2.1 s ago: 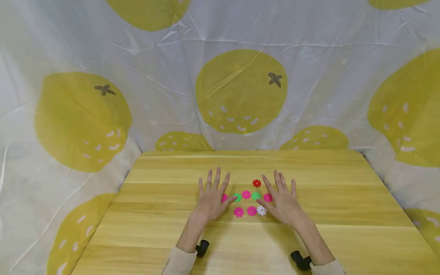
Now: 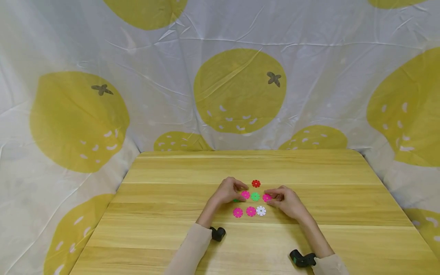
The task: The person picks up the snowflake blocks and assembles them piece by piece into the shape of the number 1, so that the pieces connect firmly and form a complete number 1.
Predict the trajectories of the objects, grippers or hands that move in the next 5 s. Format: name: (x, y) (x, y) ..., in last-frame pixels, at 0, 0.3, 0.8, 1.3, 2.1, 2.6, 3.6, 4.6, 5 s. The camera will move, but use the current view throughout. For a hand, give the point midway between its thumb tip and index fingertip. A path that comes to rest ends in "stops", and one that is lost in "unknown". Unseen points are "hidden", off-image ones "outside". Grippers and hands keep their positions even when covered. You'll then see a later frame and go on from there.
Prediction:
pink snowflake block: (267, 198) (267, 198) (269, 199) (271, 196) (263, 196) (257, 195) (253, 192) stops
right hand: (262, 199) (262, 200) (265, 200) (266, 198) (258, 195) (252, 193) (250, 190) stops

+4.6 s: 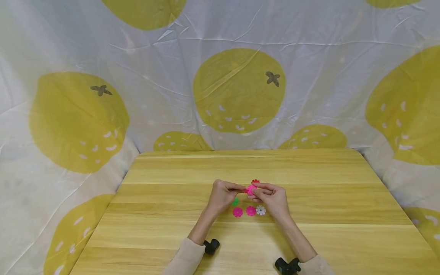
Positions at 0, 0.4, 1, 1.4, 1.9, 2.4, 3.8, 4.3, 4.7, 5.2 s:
pink snowflake block: (245, 190) (245, 190) (240, 194) (242, 197) (241, 197) (239, 198) (239, 192) stops
pink snowflake block: (251, 189) (250, 190) (246, 192) (248, 196) (247, 196) (245, 197) (245, 193) (246, 189) stops

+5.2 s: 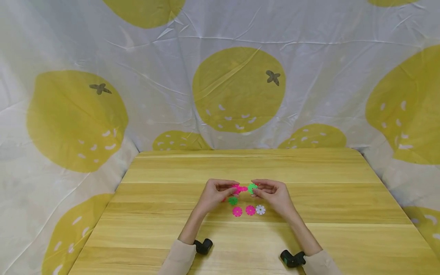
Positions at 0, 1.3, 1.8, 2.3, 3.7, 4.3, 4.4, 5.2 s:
pink snowflake block: (238, 189) (237, 191) (238, 191) (237, 190) (228, 191) stops
pink snowflake block: (244, 189) (244, 190) (244, 190) (243, 188) (235, 190) stops
green snowflake block: (252, 188) (251, 189) (249, 189) (249, 188) (242, 188) stops
pink snowflake block: (250, 210) (250, 210) (250, 210) (250, 210) (250, 210) (253, 208) (255, 207) (259, 197)
left hand: (233, 188) (234, 188) (234, 188) (233, 187) (226, 190) stops
right hand: (249, 188) (248, 189) (247, 188) (248, 186) (245, 211) (248, 209) (249, 209) (253, 195)

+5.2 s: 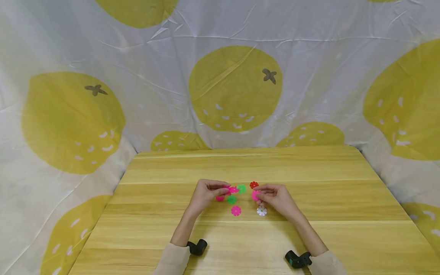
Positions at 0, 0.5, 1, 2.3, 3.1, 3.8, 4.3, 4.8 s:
pink snowflake block: (227, 190) (227, 191) (227, 191) (229, 189) (223, 191) (221, 190) (219, 190) (216, 189)
pink snowflake block: (234, 189) (234, 190) (234, 191) (236, 189) hidden hidden hidden (224, 188)
pink snowflake block: (256, 196) (254, 190) (252, 189) (250, 188) (246, 189) (244, 190) stops
right hand: (251, 194) (250, 188) (249, 187) (247, 185) (243, 187) (242, 187) (240, 186) (236, 190)

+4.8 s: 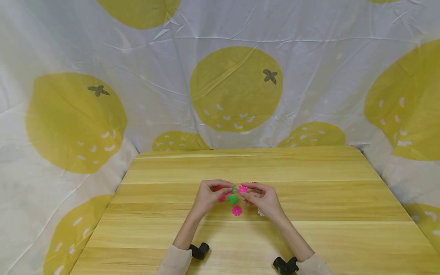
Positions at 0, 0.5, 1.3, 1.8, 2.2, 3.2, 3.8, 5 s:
pink snowflake block: (217, 189) (219, 193) (212, 192) (207, 192) (205, 193) (211, 195) (213, 195) (215, 195)
pink snowflake block: (225, 189) (225, 192) (217, 191) (211, 190) (209, 191) (214, 193) (217, 194) hidden
green snowflake block: (235, 190) (233, 191) (224, 190) (218, 188) (215, 189) (220, 192) (222, 193) (224, 194)
pink snowflake block: (242, 189) (241, 190) (231, 189) (225, 188) (223, 189) (228, 192) (229, 193) (231, 195)
pink snowflake block: (236, 210) (236, 210) (236, 210) (236, 210) (236, 210) (240, 193) stops
left hand: (229, 189) (232, 194) (228, 192) (221, 189) (218, 189) (225, 194) (227, 195) (229, 196)
right hand: (237, 190) (236, 192) (233, 195) (230, 211) (230, 212) (235, 193) stops

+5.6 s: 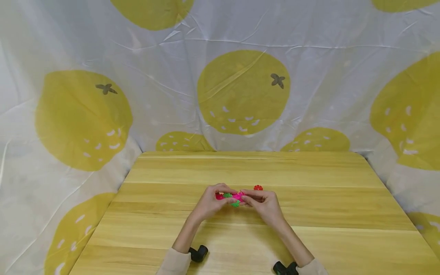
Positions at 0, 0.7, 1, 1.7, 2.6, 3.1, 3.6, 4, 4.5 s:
green snowflake block: (228, 196) (223, 197) (220, 196) (205, 195) (198, 196) (200, 196) (203, 196) (210, 196) (212, 199)
pink snowflake block: (235, 196) (231, 196) (228, 195) (215, 195) (207, 195) (208, 194) (211, 195) (217, 195) (220, 198)
pink snowflake block: (241, 196) (237, 196) (234, 195) (222, 197) (213, 194) (215, 193) (218, 195) (224, 196) (227, 199)
pink snowflake block: hidden hidden hidden hidden (223, 199) (225, 200) (231, 197) (239, 197) (236, 200)
left hand: (233, 198) (231, 199) (229, 197) (215, 197) (209, 197) (212, 197) (215, 197) (222, 198) (225, 201)
right hand: (238, 196) (235, 194) (232, 193) (228, 192) (218, 199) (220, 202) (227, 197) (235, 196) (232, 199)

